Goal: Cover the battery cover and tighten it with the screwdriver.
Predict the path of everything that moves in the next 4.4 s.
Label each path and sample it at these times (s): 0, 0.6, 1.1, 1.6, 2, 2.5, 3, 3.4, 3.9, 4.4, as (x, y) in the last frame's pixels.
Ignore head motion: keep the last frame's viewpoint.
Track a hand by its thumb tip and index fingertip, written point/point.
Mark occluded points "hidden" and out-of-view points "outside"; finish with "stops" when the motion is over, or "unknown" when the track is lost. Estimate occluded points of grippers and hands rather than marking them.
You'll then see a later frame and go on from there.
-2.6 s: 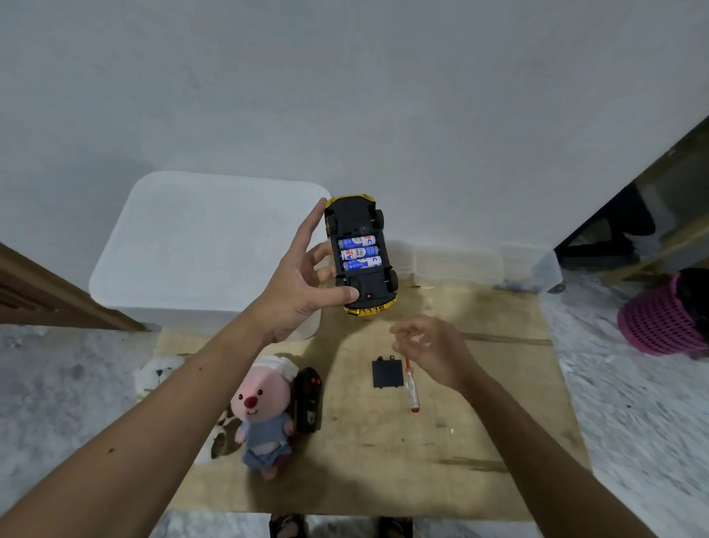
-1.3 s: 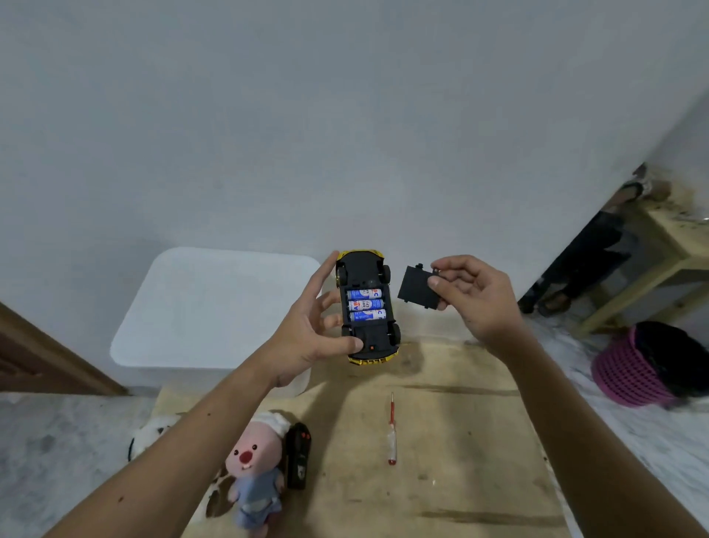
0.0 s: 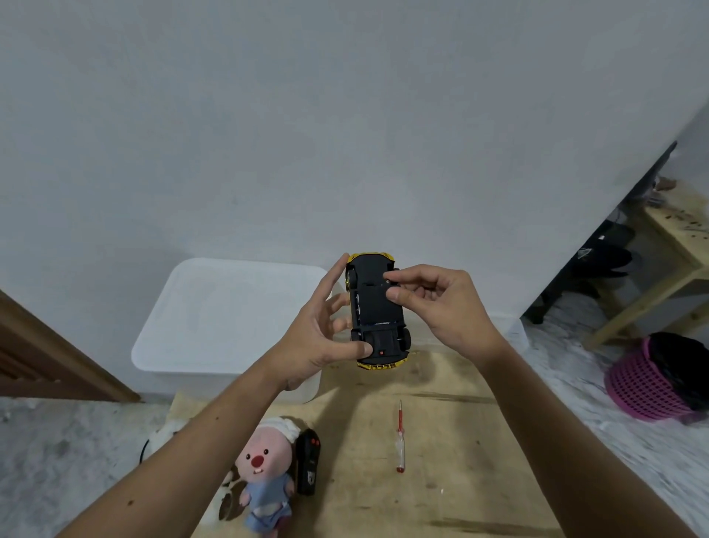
gold toy car: (377, 311) (377, 312) (382, 315) (378, 321) (380, 318) (377, 321) (373, 325) (375, 326) (363, 341) (363, 346)
black battery cover: (377, 305) (377, 308) (381, 312) (378, 319) (379, 316) (377, 320) (373, 323) (376, 324) (365, 341) (365, 346)
left hand: (370, 352)/(352, 261) (371, 354)/(353, 263) (373, 358)/(357, 262) (362, 315)/(352, 264) (366, 318)/(356, 264) (364, 323)/(353, 268) (364, 330)/(352, 270) (366, 331)/(355, 274) (354, 349)/(342, 298) (356, 353)/(345, 303)
right hand: (389, 291)/(386, 276) (384, 300)/(381, 282) (388, 294)/(391, 285) (386, 303)/(389, 297) (386, 300)/(389, 292) (387, 333)/(385, 296) (380, 334)/(383, 299) (390, 321)/(386, 302) (407, 401)/(409, 399) (393, 441)/(401, 440)

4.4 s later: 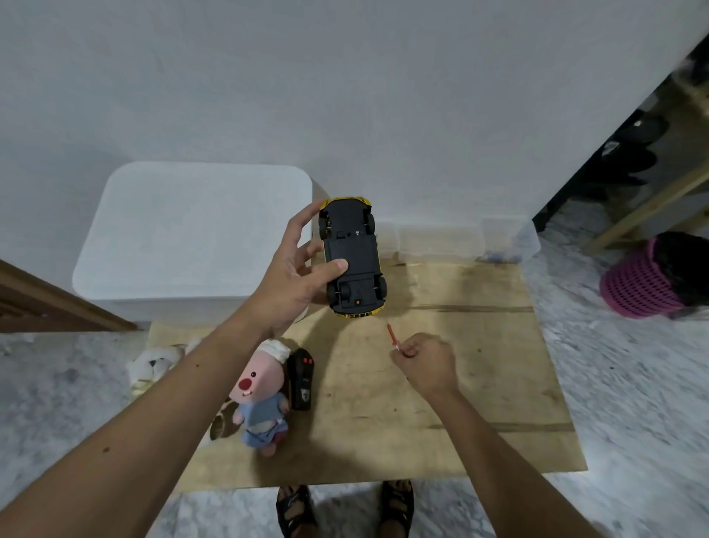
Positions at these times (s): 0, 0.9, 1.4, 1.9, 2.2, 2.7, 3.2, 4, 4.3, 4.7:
gold toy car: (352, 256) (361, 215) (361, 210) (360, 208) (360, 206) (365, 209) stops
black battery cover: (353, 255) (363, 212) (362, 207) (362, 205) (362, 203) (366, 207) stops
red and clear screwdriver: (398, 345) (487, 10) outside outside outside outside outside hidden hidden hidden
left hand: (344, 265)/(326, 206) (356, 223)/(328, 148) (352, 222)/(327, 143) (353, 217)/(327, 141) (353, 216)/(330, 140) (355, 218)/(335, 143) (359, 216)/(337, 141) (358, 222)/(332, 148) stops
right hand: (391, 354)/(399, 354) (445, 155)/(455, 127) (418, 147)/(427, 121) (423, 143)/(435, 119) (418, 145)/(431, 121) (407, 137)/(431, 90) (414, 124)/(409, 108) (393, 137)/(412, 107) (393, 142)/(415, 116) (396, 141)/(400, 115)

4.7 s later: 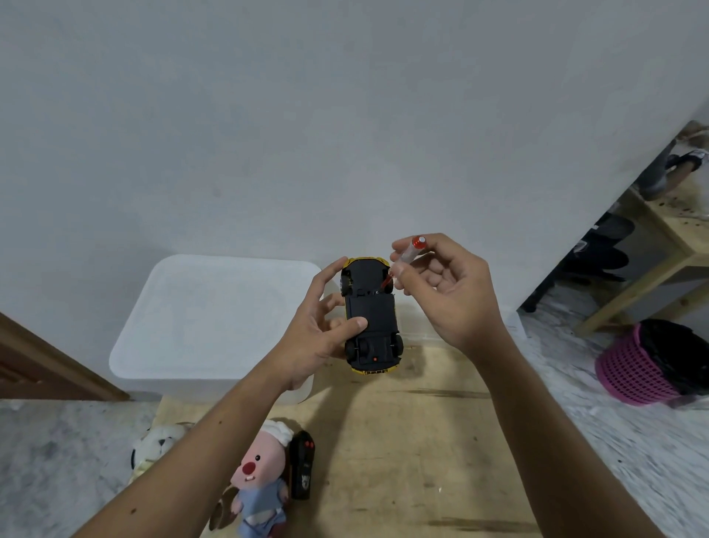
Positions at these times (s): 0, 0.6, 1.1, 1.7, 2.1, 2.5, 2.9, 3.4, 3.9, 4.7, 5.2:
gold toy car: (371, 315) (372, 320) (372, 323) (368, 322) (372, 322) (378, 338) (377, 351) (386, 343) (386, 378) (372, 426) (373, 423)
red and clear screwdriver: (403, 260) (403, 264) (402, 270) (428, 274) (415, 311) (420, 330) (432, 355) (441, 357) (429, 389) (407, 423) (411, 412)
left hand: (365, 322)/(348, 261) (367, 327)/(349, 266) (366, 329)/(348, 268) (363, 327)/(340, 267) (346, 319)/(338, 269) (381, 350)/(377, 319) (386, 361)/(374, 337) (368, 364)/(362, 340) (385, 395)/(367, 362) (368, 436)/(368, 412) (363, 405)/(354, 377)
right hand: (397, 269)/(400, 252) (388, 273)/(408, 264) (389, 281)/(393, 266) (416, 274)/(408, 273) (392, 313)/(393, 300) (400, 332)/(394, 322) (403, 359)/(400, 343) (419, 364)/(410, 343) (402, 402)/(402, 360) (384, 445)/(390, 426) (389, 421)/(390, 409)

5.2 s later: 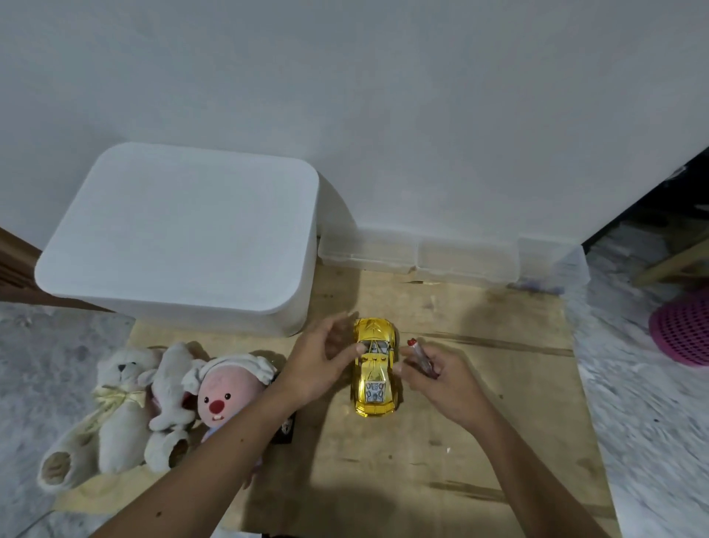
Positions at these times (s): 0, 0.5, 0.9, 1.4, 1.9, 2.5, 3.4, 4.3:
red and clear screwdriver: (423, 359) (432, 269) (413, 260) (413, 256) (425, 240) (390, 253) (379, 245) hidden
transparent box's hinged lid: (369, 244) (369, 244) (381, 242) (378, 241) (382, 224) (380, 225) (381, 223) (374, 243)
left hand: (363, 346)/(356, 312) (360, 262)/(363, 240) (359, 261)/(359, 250) (361, 257)/(354, 242) (364, 250)/(353, 217) (361, 251)/(350, 209) (363, 254)/(351, 208) (354, 256)/(355, 255)
right hand: (395, 367)/(398, 353) (413, 279)/(417, 265) (396, 270)/(401, 252) (401, 259)/(403, 246) (404, 236)/(408, 220) (392, 259)/(391, 246) (370, 249)/(366, 242) (405, 264)/(402, 256)

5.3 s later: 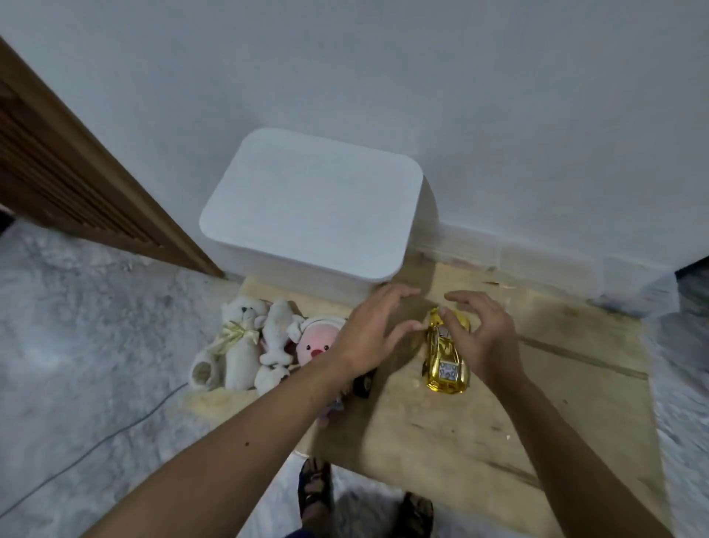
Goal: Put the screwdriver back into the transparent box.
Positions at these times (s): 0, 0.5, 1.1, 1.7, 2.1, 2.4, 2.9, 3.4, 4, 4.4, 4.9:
white storage box lid: (314, 203) (314, 203) (317, 205) (316, 188) (369, 195) (516, 287) (563, 399) (568, 426) (552, 424) (589, 420) (589, 420)
left hand: (419, 321)/(416, 289) (182, 214)/(170, 210) (239, 216)/(231, 198) (219, 191)/(213, 177) (260, 195)/(256, 172) (418, 286)/(403, 260) (499, 379)/(473, 336) (506, 420)/(487, 376) (504, 420)/(479, 369) (465, 402)/(446, 352) (274, 348)/(241, 314)
right hand: (444, 310)/(450, 299) (410, 249)/(429, 237) (368, 242)/(381, 226) (406, 215)/(414, 203) (488, 237)/(493, 226) (672, 360)/(672, 342) outside outside/(707, 483) (661, 490)/(690, 472) (569, 436)/(595, 407) (353, 372)/(383, 337)

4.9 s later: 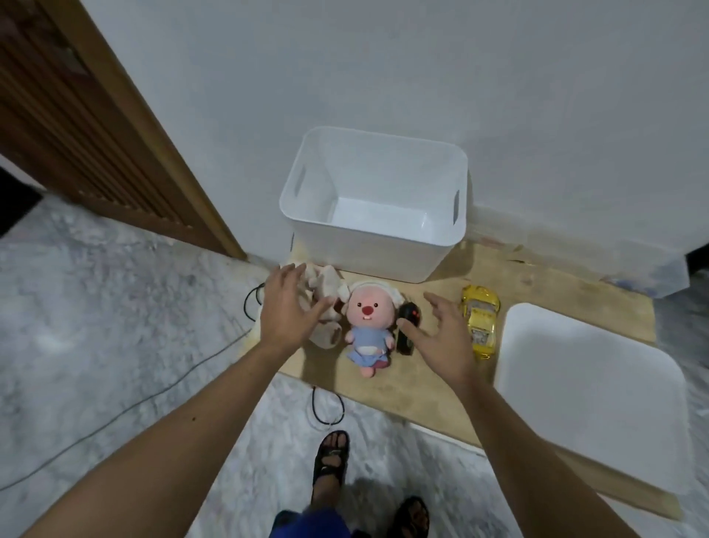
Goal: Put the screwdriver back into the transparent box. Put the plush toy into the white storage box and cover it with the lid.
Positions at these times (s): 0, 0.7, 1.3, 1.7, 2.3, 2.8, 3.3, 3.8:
white teddy bear and small white plush: (315, 302) (294, 301) (271, 289) (212, 238) (336, 174) (341, 210) (340, 214) (350, 214)
pink plush toy in blue dress: (370, 325) (360, 321) (359, 300) (350, 234) (411, 178) (396, 215) (390, 220) (396, 217)
black remote control: (407, 327) hidden hidden hidden hidden (415, 243) (408, 244) (415, 236)
left hand: (332, 299)/(301, 270) (333, 311)/(274, 259) (307, 288)/(261, 250) (274, 236)/(218, 179) (380, 160)/(323, 141) (358, 213)/(327, 185) (359, 209)/(327, 191) (362, 181)/(333, 151)
right hand: (400, 322)/(424, 296) (343, 326)/(387, 294) (343, 310)/(384, 265) (331, 249)/(376, 185) (395, 177)/(442, 154) (379, 215)/(418, 199) (379, 218)/(417, 208) (397, 201)/(429, 187)

